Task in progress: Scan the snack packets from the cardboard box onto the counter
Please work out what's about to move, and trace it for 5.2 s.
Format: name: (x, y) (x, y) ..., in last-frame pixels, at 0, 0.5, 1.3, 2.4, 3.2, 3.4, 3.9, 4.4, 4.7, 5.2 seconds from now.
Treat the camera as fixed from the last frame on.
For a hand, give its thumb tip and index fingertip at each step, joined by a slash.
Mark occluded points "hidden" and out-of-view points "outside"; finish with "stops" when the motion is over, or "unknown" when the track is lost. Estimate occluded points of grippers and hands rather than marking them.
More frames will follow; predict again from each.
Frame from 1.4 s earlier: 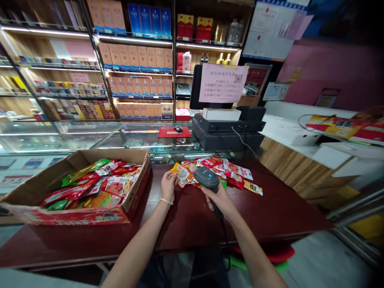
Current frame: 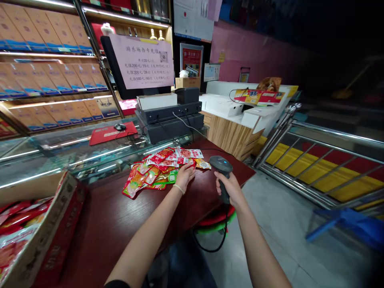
black barcode scanner: (222, 171) (179, 166) (54, 186) (89, 182) (140, 189) (140, 190) (148, 179) (130, 165) (82, 166) (55, 179)
small red and white snack packet: hidden hidden hidden outside (113, 185) (114, 186) (118, 177) (112, 178) (112, 178) hidden
left hand: (195, 167)/(192, 164) (139, 161)/(138, 159) outside outside (113, 189)/(115, 186) (114, 189)/(114, 186) (126, 187)/(123, 177) (100, 179)/(99, 171) (4, 187)/(3, 179) outside
right hand: (215, 171)/(219, 174) (170, 171)/(176, 174) (35, 201)/(61, 197) (74, 195)/(93, 192) (133, 200)/(139, 190) (134, 201)/(139, 193) (140, 186)/(150, 183) (120, 174)/(131, 179) (69, 177)/(87, 180) (37, 189)/(59, 190)

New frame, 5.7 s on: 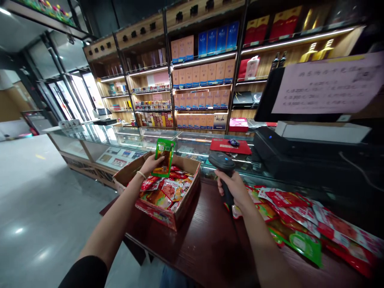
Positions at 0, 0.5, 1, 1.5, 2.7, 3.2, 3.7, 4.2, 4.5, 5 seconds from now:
black barcode scanner: (223, 169) (274, 188) (284, 201) (269, 203) (252, 178) (209, 171) (210, 173) (233, 178) (267, 185) (296, 197)
green snack packet: (163, 157) (222, 170) (224, 183) (223, 181) (228, 189) stops
white and red snack packet: (170, 190) (170, 190) (170, 190) (170, 190) (170, 190) (170, 190) (169, 190) (176, 161) (198, 154) (230, 188)
left hand: (165, 158)/(165, 158) (221, 168)/(223, 166) (226, 187)/(223, 187) (224, 188)/(221, 190) (220, 161)/(219, 155) (168, 174)/(167, 172) (169, 194)/(169, 184) (167, 160)/(164, 160) (193, 156)/(189, 155) (224, 180)/(221, 177)
right hand: (215, 170)/(218, 175) (263, 188)/(265, 197) (275, 201)/(276, 208) (262, 205)/(267, 214) (242, 181)/(245, 187) (201, 174)/(206, 181) (203, 176)/(208, 183) (225, 181)/(228, 185) (257, 186)/(260, 194) (287, 196)/(288, 210)

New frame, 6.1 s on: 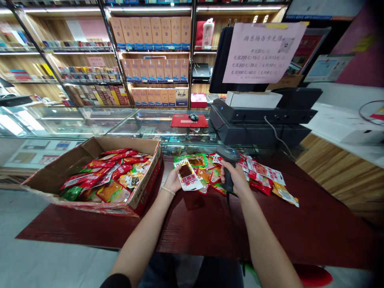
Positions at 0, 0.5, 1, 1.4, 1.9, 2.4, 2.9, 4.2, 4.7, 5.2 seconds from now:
black barcode scanner: (228, 160) (232, 159) (213, 169) (232, 161) (239, 158) (198, 151) (160, 150) (189, 141) (217, 157) (258, 184)
white and red snack packet: (188, 175) (182, 168) (182, 170) (187, 162) (196, 157) stops
red snack packet: hidden hidden hidden hidden hidden hidden (108, 155) (126, 132) (161, 144) (202, 160)
left hand: (184, 166)/(190, 165) (181, 165)/(182, 161) (179, 166)/(180, 166) (183, 160)/(182, 160) (197, 161)/(197, 160) (137, 143)/(138, 139) (98, 158)/(97, 152) (129, 132)/(132, 133) (161, 147)/(159, 146) (201, 162)/(197, 162)
right hand: (221, 161)/(223, 171) (224, 161)/(227, 170) (210, 178)/(213, 177) (225, 162)/(228, 165) (231, 161)/(233, 167) (189, 156)/(192, 158) (150, 155)/(159, 162) (180, 145)/(185, 153) (210, 163)/(214, 165) (250, 190)/(257, 199)

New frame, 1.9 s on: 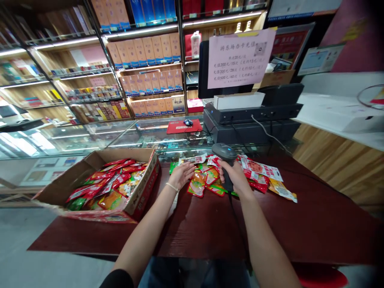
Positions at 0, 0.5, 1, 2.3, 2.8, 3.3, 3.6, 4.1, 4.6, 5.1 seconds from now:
black barcode scanner: (225, 158) (184, 155) (150, 157) (173, 146) (201, 159) (241, 181) (244, 177) (244, 174) (188, 157) (148, 156)
red snack packet: hidden hidden (108, 166) (120, 144) (150, 151) (190, 163) (186, 155) (204, 161) (185, 163) (185, 163)
left hand: (190, 165)/(190, 163) (130, 153)/(131, 149) (100, 169)/(98, 164) (122, 144)/(125, 144) (151, 154)/(149, 154) (191, 165)/(188, 166) (185, 160)/(184, 157) (198, 163)/(200, 154) (156, 145)/(155, 138) (119, 165)/(121, 160)
right hand: (218, 161)/(221, 167) (176, 160)/(180, 162) (141, 162)/(150, 168) (165, 151)/(171, 158) (194, 165)/(200, 167) (234, 187)/(242, 196) (237, 183)/(242, 187) (235, 179)/(242, 185) (180, 163)/(186, 168) (139, 161)/(146, 163)

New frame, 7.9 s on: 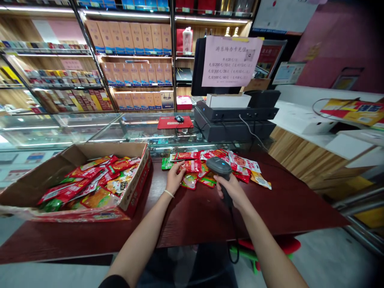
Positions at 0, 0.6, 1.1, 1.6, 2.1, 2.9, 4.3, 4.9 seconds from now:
black barcode scanner: (220, 172) (196, 158) (142, 156) (131, 154) (145, 148) (205, 149) (209, 157) (214, 154)
red snack packet: hidden hidden (88, 170) (98, 169) (87, 160) (183, 159) (175, 158) (193, 169)
left hand: (184, 168)/(184, 162) (157, 154)/(158, 146) (85, 160)/(88, 155) (95, 177)/(95, 167) (87, 160)/(88, 159) (179, 155)/(181, 153) (176, 162)/(176, 159) (180, 159)/(180, 154)
right hand: (214, 175)/(219, 178) (189, 164)/(196, 172) (133, 163)/(142, 163) (121, 161)/(132, 163) (135, 154)/(142, 157) (200, 152)/(203, 157) (204, 159)/(207, 163) (208, 156)/(212, 166)

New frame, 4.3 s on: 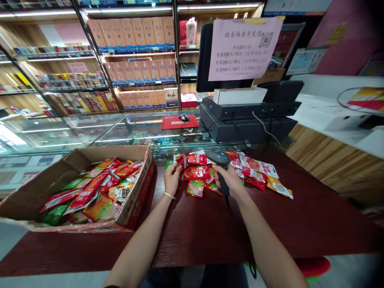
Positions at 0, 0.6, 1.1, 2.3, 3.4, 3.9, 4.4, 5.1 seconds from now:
black barcode scanner: (219, 163) (226, 161) (183, 165) (197, 163) (218, 167) (215, 169) (209, 173) (258, 158)
red snack packet: (179, 163) (202, 176) stops
red snack packet: hidden hidden hidden (131, 142) (174, 170) (173, 166) (173, 165) (212, 155)
left hand: (181, 167)/(181, 163) (186, 166)/(185, 159) (125, 152)/(127, 145) (133, 150)/(131, 148) (173, 166)/(180, 164) (175, 167)/(173, 165) (177, 169)/(172, 166) (205, 157)/(208, 153)
right hand: (213, 165)/(217, 170) (218, 163)/(222, 174) (173, 171)/(180, 177) (188, 167)/(194, 178) (213, 169)/(217, 178) (209, 172)/(213, 178) (204, 179)/(207, 179) (251, 158)/(251, 167)

